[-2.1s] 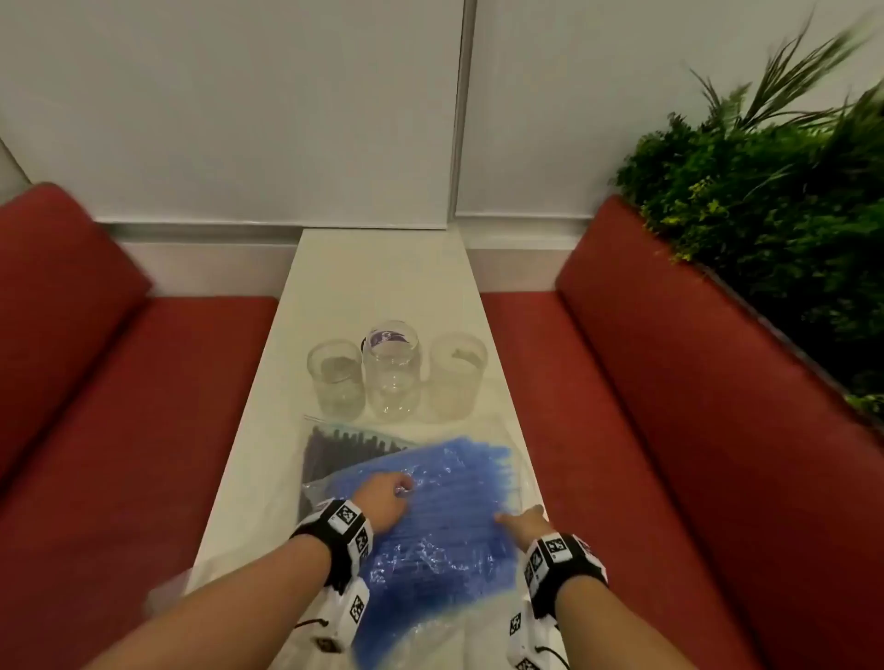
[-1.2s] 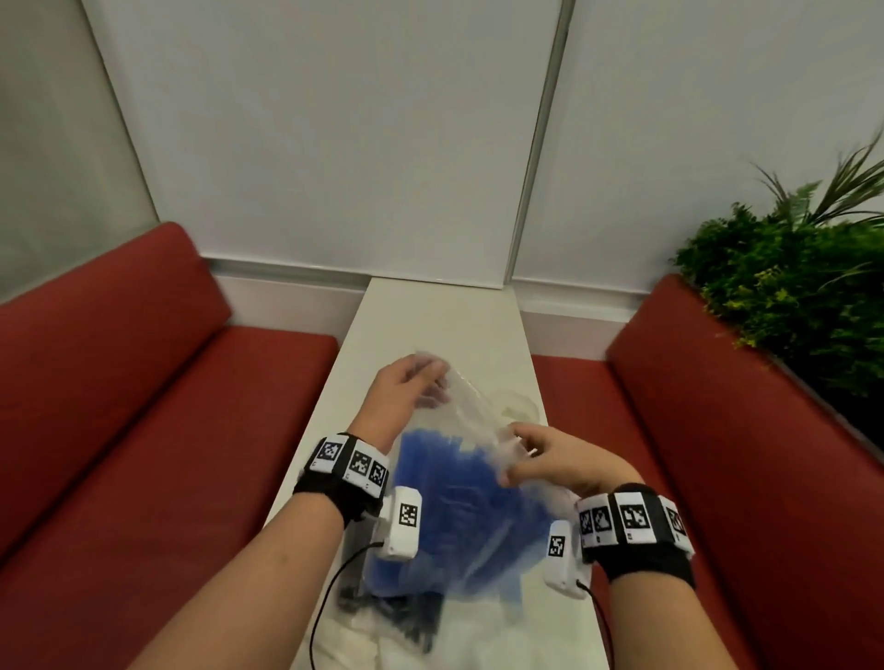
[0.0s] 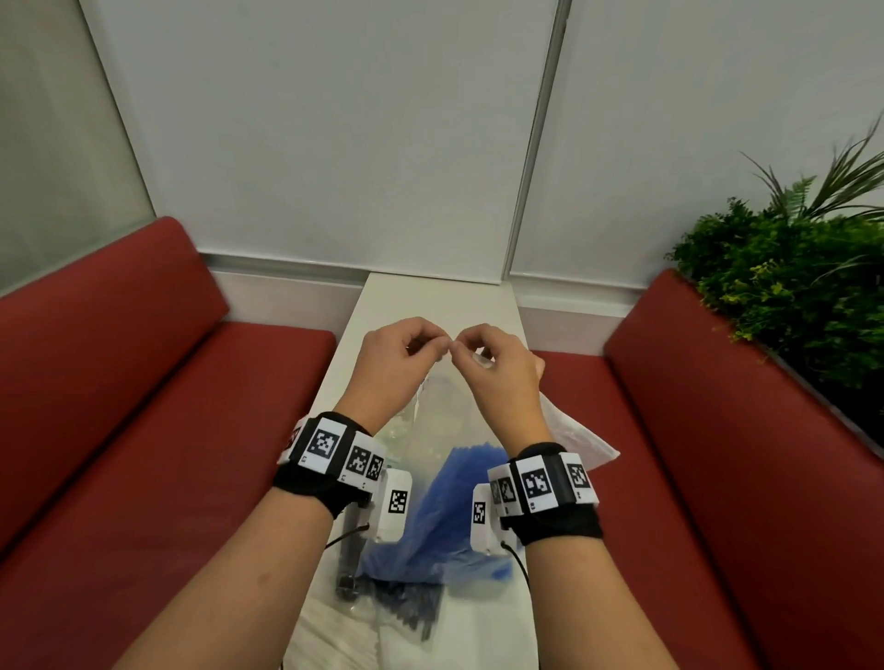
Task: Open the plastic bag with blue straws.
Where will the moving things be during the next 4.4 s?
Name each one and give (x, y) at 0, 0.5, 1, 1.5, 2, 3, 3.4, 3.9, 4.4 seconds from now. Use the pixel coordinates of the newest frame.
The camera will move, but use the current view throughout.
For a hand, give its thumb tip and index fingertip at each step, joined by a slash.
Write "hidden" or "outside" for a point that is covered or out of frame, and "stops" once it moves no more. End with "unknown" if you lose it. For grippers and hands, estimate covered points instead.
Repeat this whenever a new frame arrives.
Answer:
clear plastic bag of blue straws: (445, 490) (457, 478) (488, 480) (487, 486) (480, 482) (468, 499) (450, 503) (450, 503) (461, 467)
left hand: (443, 341)/(450, 345) (381, 332)/(384, 336) (321, 330)/(321, 331) (489, 388)/(489, 408) (507, 385)/(511, 393) (448, 377)/(444, 366) (490, 408)/(478, 424) (460, 391)/(457, 412) (459, 394)/(461, 394)
right hand: (455, 338)/(454, 352) (539, 394)/(538, 399) (633, 388)/(628, 388) (578, 365)/(570, 362) (513, 377)/(502, 393) (492, 410)/(486, 395) (487, 382)/(469, 404) (477, 428)/(462, 388) (471, 405)/(454, 414)

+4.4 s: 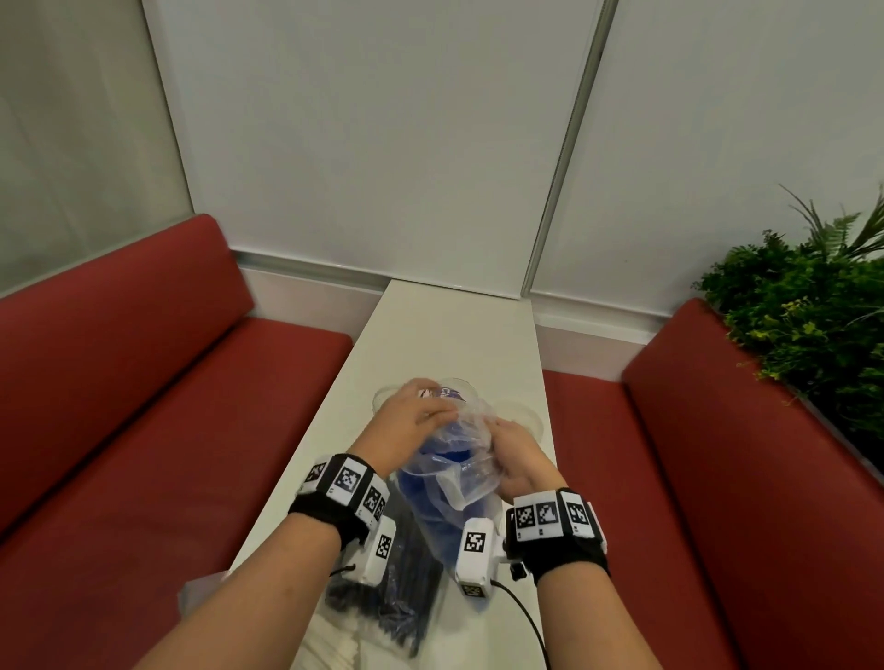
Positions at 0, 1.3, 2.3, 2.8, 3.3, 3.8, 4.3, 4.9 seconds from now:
clear plastic bag of blue straws: (453, 483) (442, 514) (454, 533) (461, 518) (473, 514) (498, 522) (494, 529) (492, 530)
left hand: (457, 410)/(460, 409) (443, 423)/(442, 439) (426, 456)/(433, 479) (437, 449)/(457, 464) (478, 448)/(450, 457) (457, 475)/(469, 485) (467, 486)/(480, 483) (468, 455)/(475, 474)
right hand: (469, 422)/(451, 429) (466, 446)/(459, 461) (488, 473)/(477, 487) (492, 481)/(470, 451) (496, 513)/(496, 479) (505, 535)/(517, 477) (507, 566)/(507, 490) (498, 568)/(509, 490)

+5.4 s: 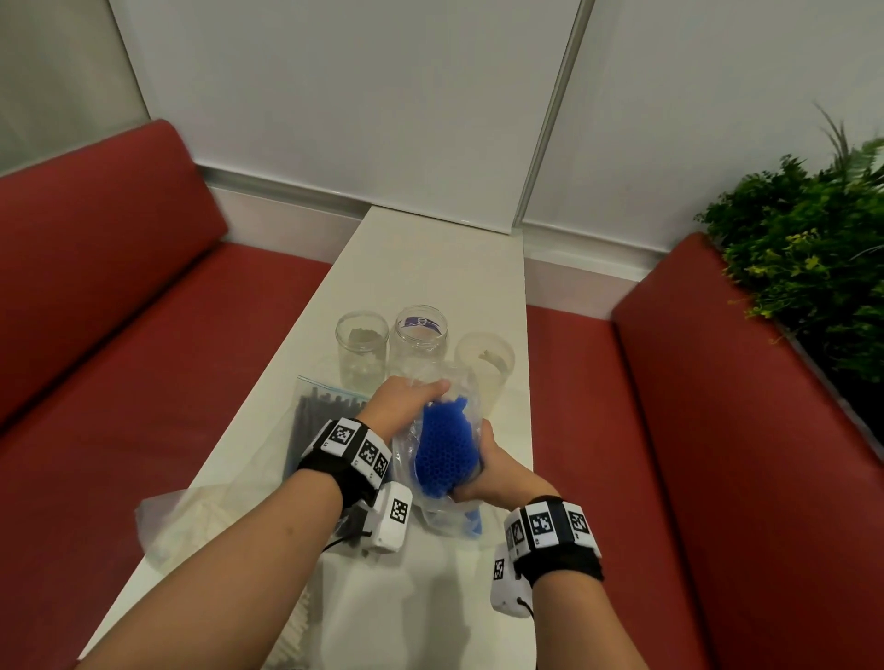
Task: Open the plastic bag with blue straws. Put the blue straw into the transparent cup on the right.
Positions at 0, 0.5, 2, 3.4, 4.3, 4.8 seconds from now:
clear plastic bag of blue straws: (445, 459) (431, 473) (387, 462) (393, 461) (374, 462) (377, 465)
bunch of blue straws: hidden hidden hidden hidden (349, 390) (363, 355)
left hand: (446, 378)/(443, 400) (402, 415)/(400, 428) (311, 410)/(339, 418) (310, 438)/(302, 423) (337, 412)/(349, 411) (335, 397)/(347, 398)
right hand: (451, 497)/(466, 420) (432, 505)/(446, 448) (397, 467)/(403, 418) (336, 471)/(336, 466) (339, 391)/(335, 377) (357, 303)/(352, 294)

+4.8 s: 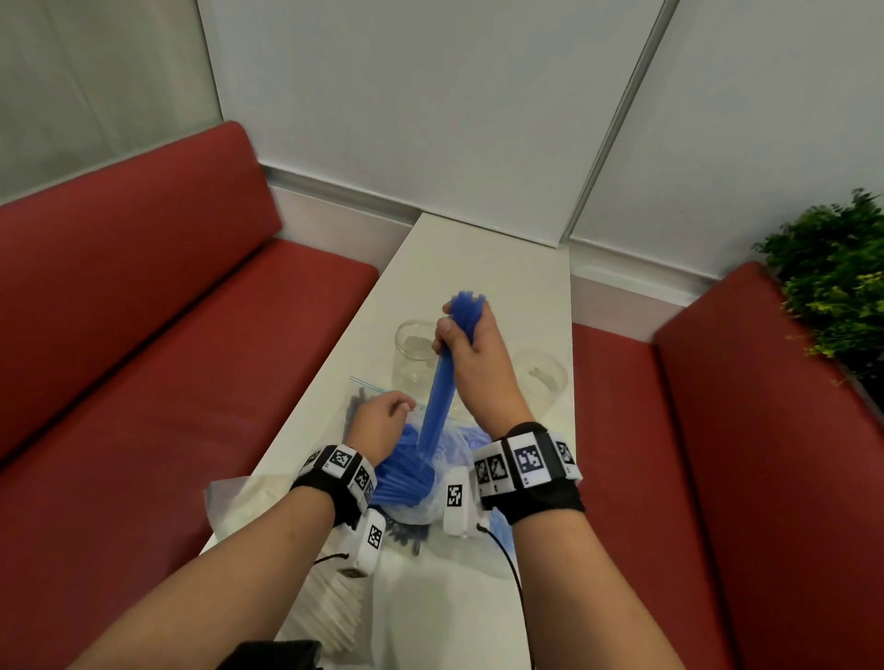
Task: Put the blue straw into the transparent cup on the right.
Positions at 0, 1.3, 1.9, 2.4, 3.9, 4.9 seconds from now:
clear plastic bag of blue straws: (435, 472) (463, 469) (448, 474) (452, 478) (437, 471) (437, 472)
bunch of blue straws: (447, 370) (476, 364) (563, 325) (542, 367) (530, 379) (530, 379)
left hand: (401, 404)/(411, 405) (448, 414)/(443, 428) (417, 430)/(418, 433) (413, 479)/(419, 440) (395, 446)/(401, 438) (402, 400)/(411, 418)
right hand: (447, 321)/(443, 312) (451, 347)/(460, 355) (550, 323)/(554, 325) (526, 366)/(540, 367) (405, 458)/(408, 442) (449, 316)/(451, 325)

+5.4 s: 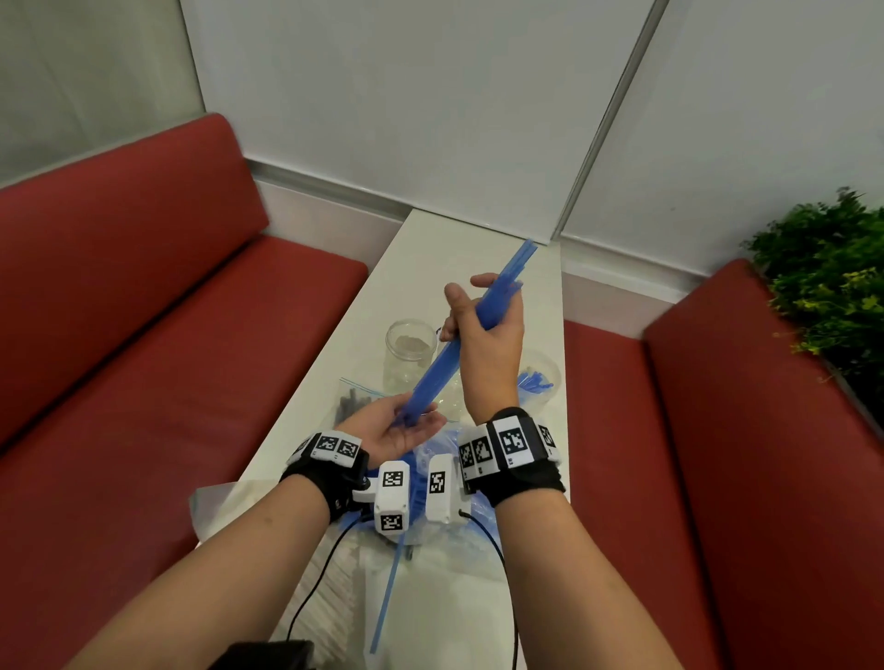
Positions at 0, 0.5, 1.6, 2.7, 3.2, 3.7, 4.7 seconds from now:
clear plastic bag of blue straws: (431, 490) (431, 490) (446, 478) (438, 486) stops
bunch of blue straws: (467, 336) (466, 341) (556, 328) (530, 379) stops
bunch of blue straws: hidden hidden hidden hidden (413, 436) (423, 404) (489, 322)
single blue straw: (388, 591) (388, 591) hidden (314, 447) hidden hidden hidden
left hand: (419, 395)/(437, 410) (440, 395)/(448, 411) (410, 492)/(410, 443) (397, 452)/(393, 446) (408, 390)/(398, 382) (474, 291)/(449, 314) (444, 375)/(470, 389)
right hand: (454, 289)/(471, 288) (434, 316)/(442, 346) (543, 305)/(540, 325) (419, 460)/(396, 436) (393, 439)/(410, 453) (396, 405)/(406, 431) (456, 284)/(467, 294)

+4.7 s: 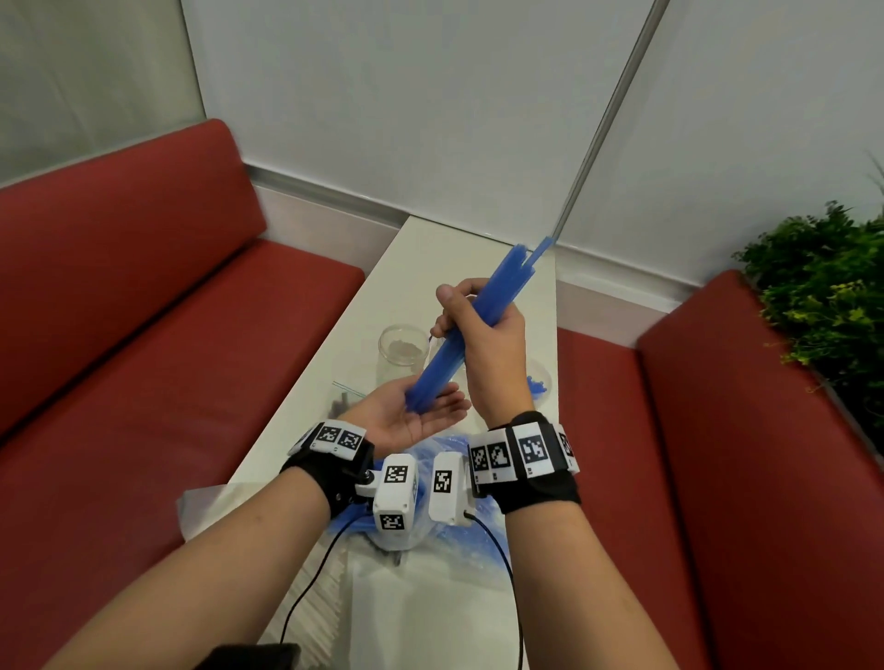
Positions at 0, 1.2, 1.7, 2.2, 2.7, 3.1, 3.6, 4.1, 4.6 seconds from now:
clear plastic bag of blue straws: (431, 497) (431, 497) (437, 481) (440, 475) (424, 479) (426, 486) stops
bunch of blue straws: (472, 326) (566, 300) (536, 360) (514, 375) stops
bunch of blue straws: hidden hidden hidden hidden hidden (397, 436) (447, 358) (482, 304) (465, 363)
left hand: (433, 379)/(459, 394) (374, 421)/(374, 436) (392, 491)/(395, 457) (385, 459)/(385, 462) (371, 447)/(369, 444) (413, 389)/(390, 390) (400, 281)/(420, 295) (444, 358)/(457, 380) (421, 399)/(417, 414)
right hand: (443, 289)/(455, 299) (564, 293)/(561, 293) (526, 356)/(535, 359) (518, 341)/(540, 332) (391, 468)/(378, 421) (375, 438)/(384, 451) (419, 324)/(429, 351) (440, 283)/(452, 302) (464, 354)/(462, 353)

